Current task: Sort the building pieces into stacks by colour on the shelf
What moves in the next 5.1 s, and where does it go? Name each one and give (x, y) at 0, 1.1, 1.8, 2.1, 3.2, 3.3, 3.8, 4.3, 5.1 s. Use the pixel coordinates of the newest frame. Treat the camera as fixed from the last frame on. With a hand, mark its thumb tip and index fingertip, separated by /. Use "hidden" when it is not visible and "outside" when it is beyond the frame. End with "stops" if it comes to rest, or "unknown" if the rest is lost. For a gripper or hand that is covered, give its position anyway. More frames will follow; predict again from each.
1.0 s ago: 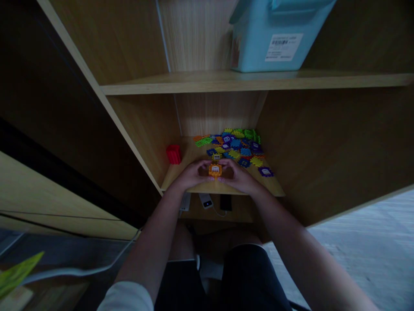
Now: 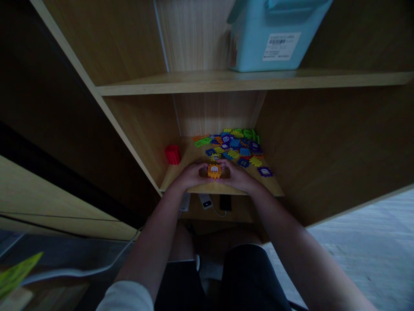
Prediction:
left hand: (213, 181)/(211, 171) (214, 180)/(212, 169) (214, 179)/(212, 169) (214, 179)/(212, 168) (210, 172)/(210, 164) (209, 173)/(209, 164) (204, 170)/(205, 169) stops
right hand: (216, 181)/(216, 163) (216, 180)/(215, 163) (216, 178)/(215, 164) (216, 178)/(215, 164) (221, 169)/(218, 163) (221, 171)/(219, 163) (225, 168)/(224, 166) (227, 168)/(224, 166) (217, 142)/(220, 142)

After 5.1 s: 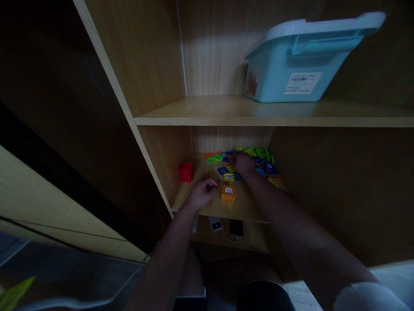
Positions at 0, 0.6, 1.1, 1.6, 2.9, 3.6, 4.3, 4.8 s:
plain orange tile: (232, 159) (234, 162) (238, 179) (239, 181) (232, 187) (229, 189) stops
left hand: (214, 188)/(218, 188) (215, 188)/(218, 188) (215, 188)/(217, 187) (214, 188)/(217, 188) (225, 197)/(222, 181) (227, 199)/(224, 182) (227, 199)/(225, 184) (222, 185)/(220, 181)
right hand: (230, 160)/(232, 159) (239, 162)/(239, 164) (241, 184)/(242, 179) (240, 185)/(240, 179) (237, 193)/(240, 181) (234, 195)/(237, 184) (234, 196)/(236, 185) (241, 187)/(240, 183)

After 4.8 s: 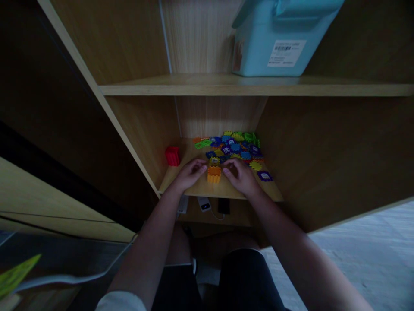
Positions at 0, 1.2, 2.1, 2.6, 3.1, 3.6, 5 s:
plain orange tile: hidden hidden (252, 154) (232, 161) (231, 160) (226, 168) (218, 164)
left hand: (207, 167)/(207, 164) (205, 166)/(204, 167) (205, 167)/(204, 167) (205, 167)/(204, 166) (201, 159)/(202, 161) (198, 157)/(200, 160) (216, 167)/(213, 168)
right hand: (225, 169)/(225, 165) (240, 159)/(251, 156) (249, 157)/(254, 153) (237, 160)/(237, 159) (230, 164)/(232, 157) (224, 172)/(226, 167) (221, 174)/(221, 169)

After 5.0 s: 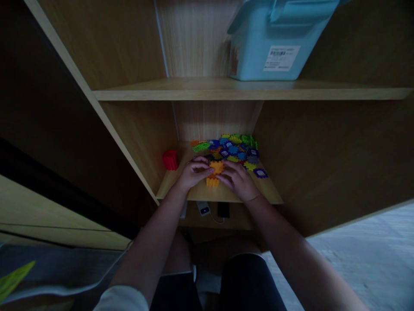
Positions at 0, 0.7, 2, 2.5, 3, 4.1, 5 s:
left hand: (215, 171)/(211, 172) (202, 157)/(207, 163) (206, 159)/(208, 164) (206, 160)/(208, 164) (202, 156)/(205, 164) stops
right hand: (220, 178)/(220, 172) (219, 178)/(225, 172) (217, 181)/(220, 172) (217, 181)/(220, 172) (227, 165)/(226, 168) (238, 156)/(240, 153) (238, 156)/(240, 152)

